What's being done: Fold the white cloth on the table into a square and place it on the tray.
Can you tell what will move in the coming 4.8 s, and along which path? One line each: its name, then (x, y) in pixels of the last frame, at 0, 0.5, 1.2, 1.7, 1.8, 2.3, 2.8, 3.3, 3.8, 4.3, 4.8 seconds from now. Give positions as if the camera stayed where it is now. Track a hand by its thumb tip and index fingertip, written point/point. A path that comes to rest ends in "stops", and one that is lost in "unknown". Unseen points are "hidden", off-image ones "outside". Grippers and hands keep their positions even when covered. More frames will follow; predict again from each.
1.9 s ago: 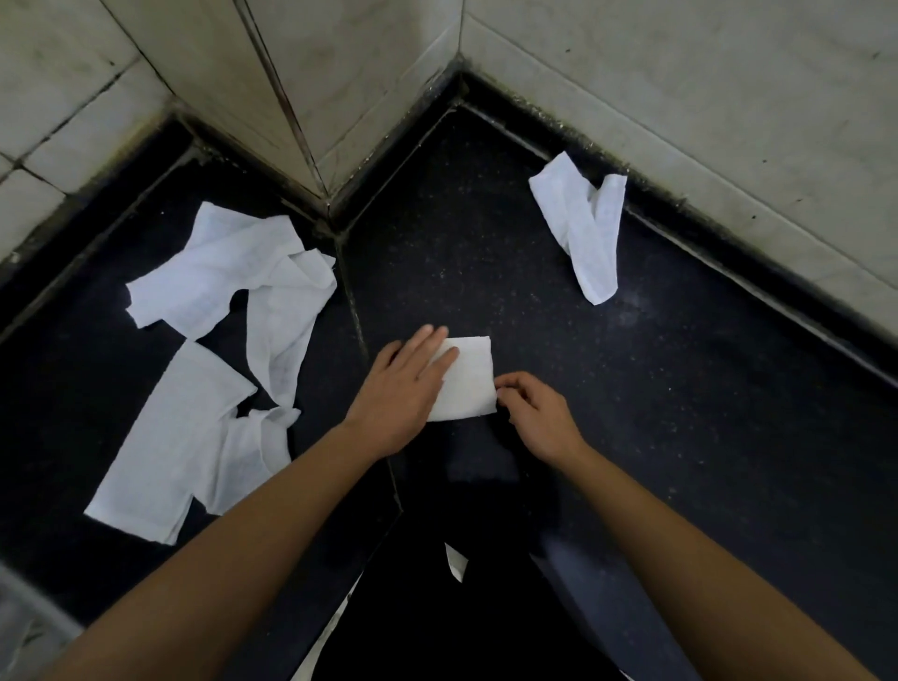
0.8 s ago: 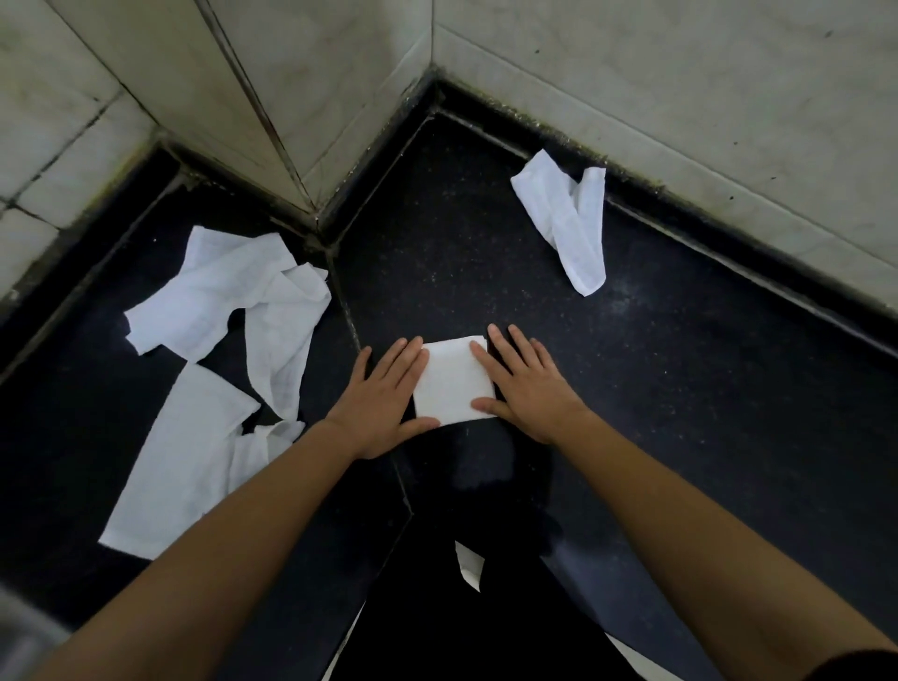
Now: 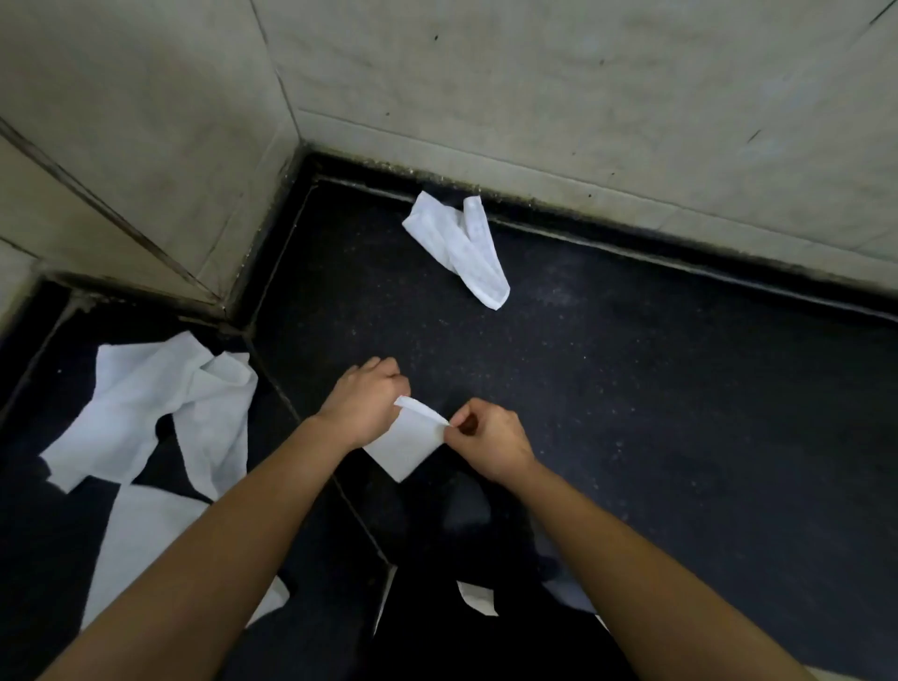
white cloth: (404, 437) (491, 418) outside outside outside outside outside outside outside outside outside
left hand: (396, 399)/(407, 388) (468, 407)/(469, 399) outside outside outside outside outside outside outside outside outside
right hand: (449, 432)/(454, 431) (539, 414)/(536, 409) outside outside outside outside outside outside outside outside outside

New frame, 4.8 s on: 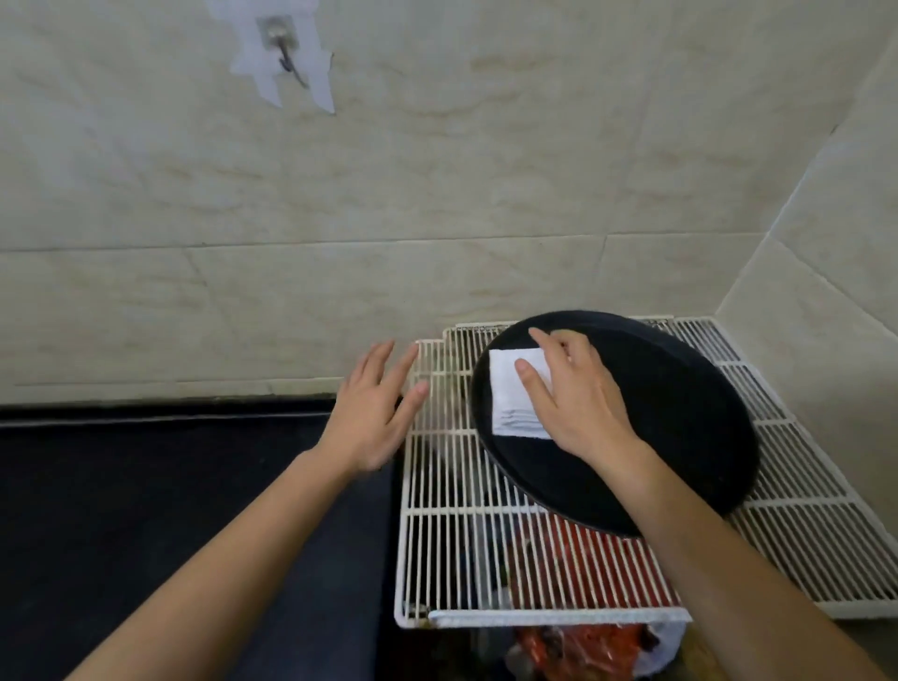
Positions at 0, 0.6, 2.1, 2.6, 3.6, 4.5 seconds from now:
left hand: (423, 382)/(412, 343) outside outside outside outside outside
right hand: (527, 362)/(539, 329) outside outside outside outside outside

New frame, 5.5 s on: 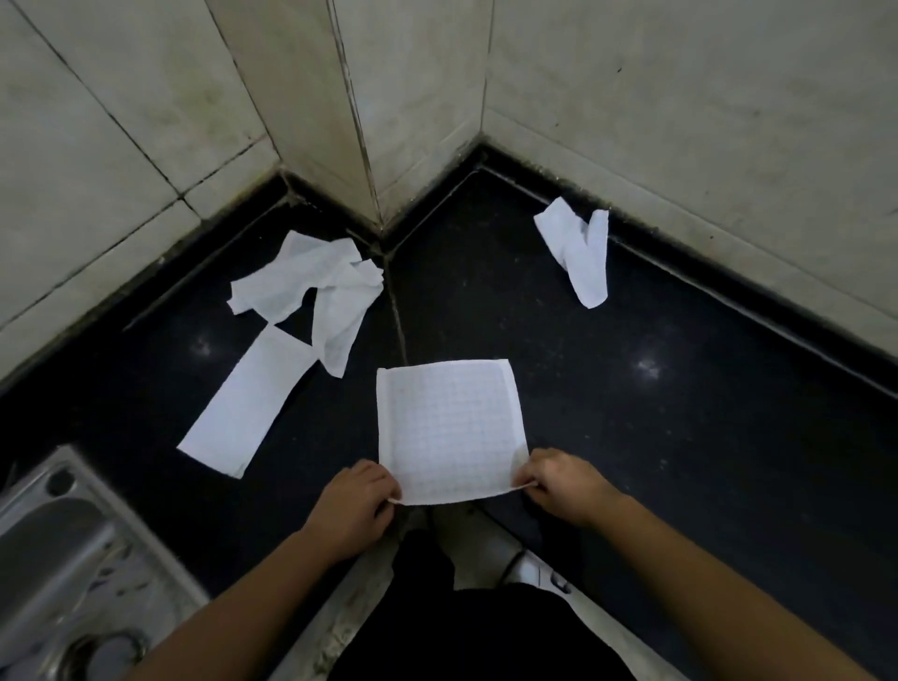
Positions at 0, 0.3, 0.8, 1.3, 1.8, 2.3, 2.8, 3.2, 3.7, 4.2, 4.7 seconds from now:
white cloth: (450, 431) (451, 411) (446, 391) (441, 387) (439, 390) (452, 389) (452, 401) (475, 362) (469, 352) (467, 362) (469, 361)
left hand: (386, 507)/(394, 505) (388, 437)/(386, 428) (377, 370)/(374, 369) (401, 395)/(391, 368) (414, 413)/(408, 369) (449, 364)/(466, 337) (478, 363)/(509, 359) (496, 307)/(500, 305) (441, 341)/(450, 333) (421, 378)/(430, 372) (450, 364)/(462, 331)
right hand: (527, 487)/(513, 486) (523, 423)/(519, 412) (511, 354)/(507, 349) (484, 386)/(484, 355) (457, 411)/(461, 366) (511, 405)/(526, 401) (516, 403)/(521, 405) (542, 333)/(539, 328) (496, 363)/(498, 361) (478, 410)/(477, 403) (470, 387)/(499, 345)

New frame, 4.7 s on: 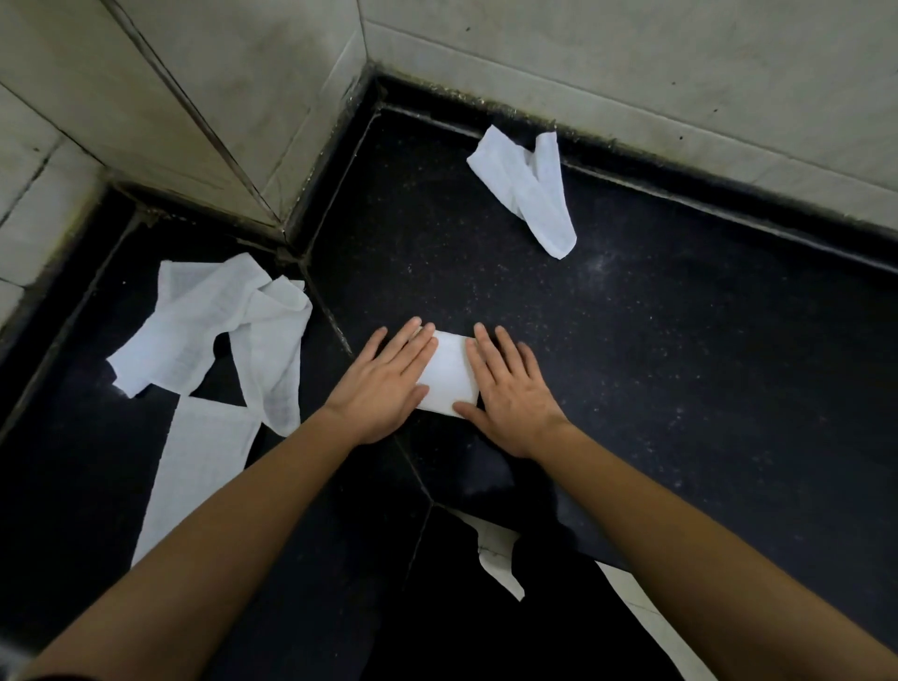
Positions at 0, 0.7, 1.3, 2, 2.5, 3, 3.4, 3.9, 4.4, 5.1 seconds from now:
white cloth: (446, 372) (440, 370) (438, 364) (820, 558) outside outside outside hidden outside outside
left hand: (425, 381)/(427, 335) (421, 338)/(419, 300) (409, 354)/(407, 330) (739, 459)/(742, 417) outside outside outside outside outside outside
right hand: (456, 400)/(474, 338) (472, 344)/(491, 308) (474, 361)/(472, 341) (846, 517)/(847, 467) outside outside outside outside outside outside

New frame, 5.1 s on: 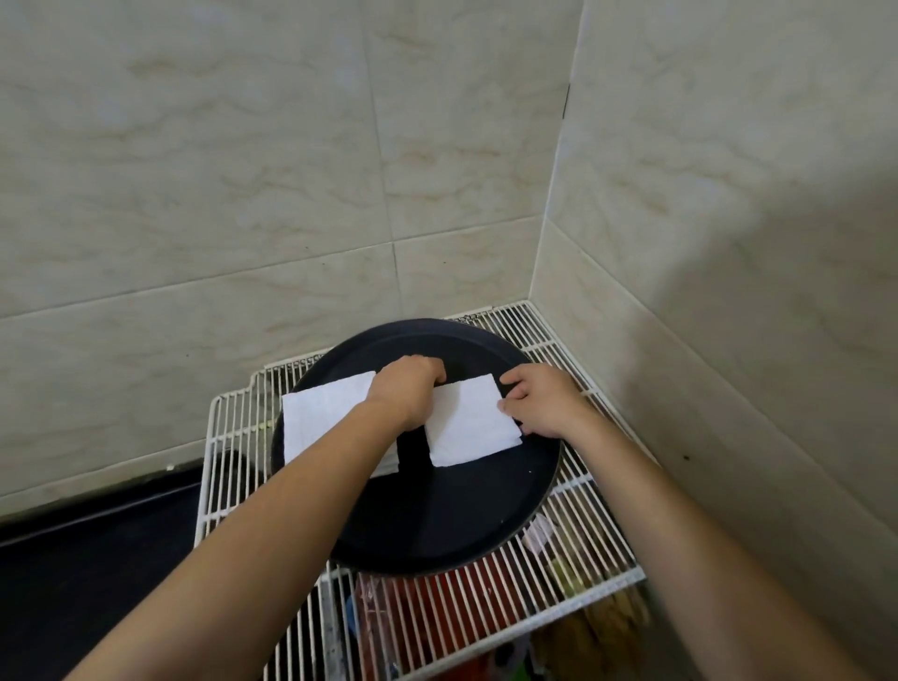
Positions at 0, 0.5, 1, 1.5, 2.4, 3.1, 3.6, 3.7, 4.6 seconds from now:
left hand: (417, 386)/(437, 383) (160, 420)/(112, 362) unknown
right hand: (501, 402)/(502, 378) (315, 341)/(341, 283) outside unknown

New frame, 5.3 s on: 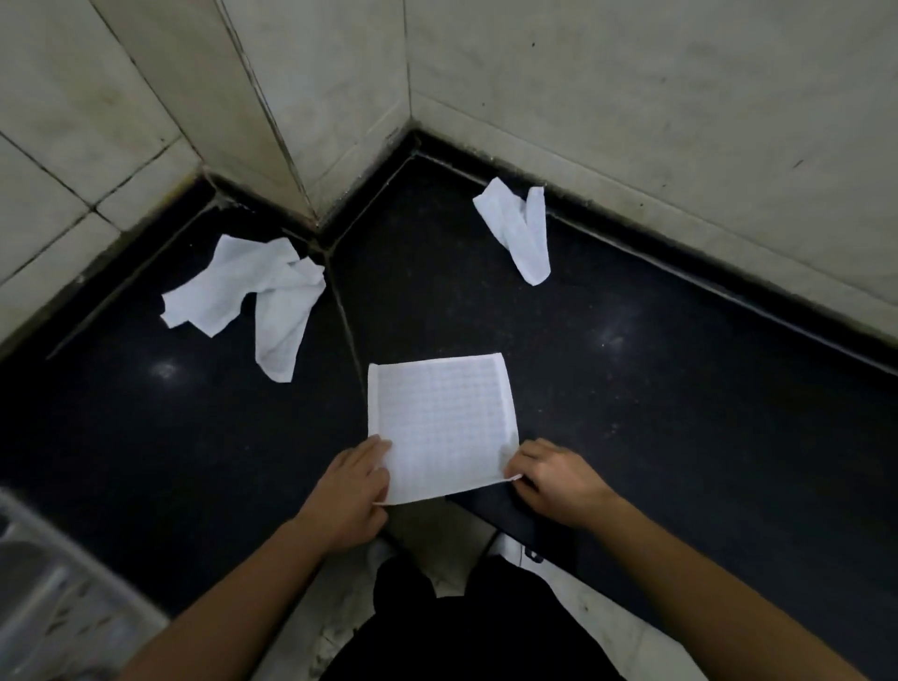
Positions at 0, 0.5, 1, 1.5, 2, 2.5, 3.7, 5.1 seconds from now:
white cloth: (442, 427) (440, 396) (440, 387) (428, 388) (433, 387) (441, 387) (454, 361) (412, 379)
left hand: (379, 512)/(377, 503) (376, 389)/(368, 378) (376, 364)/(370, 357) (411, 407)/(398, 362) (408, 408)/(396, 365) (410, 407)/(397, 366) (461, 295)/(467, 290) (376, 366)/(376, 358)
right hand: (519, 480)/(512, 476) (502, 377)/(506, 370) (499, 354)/(500, 353) (444, 410)/(443, 364) (461, 404)/(471, 358) (485, 395)/(510, 361) (516, 317)/(511, 317) (438, 348)/(436, 342)

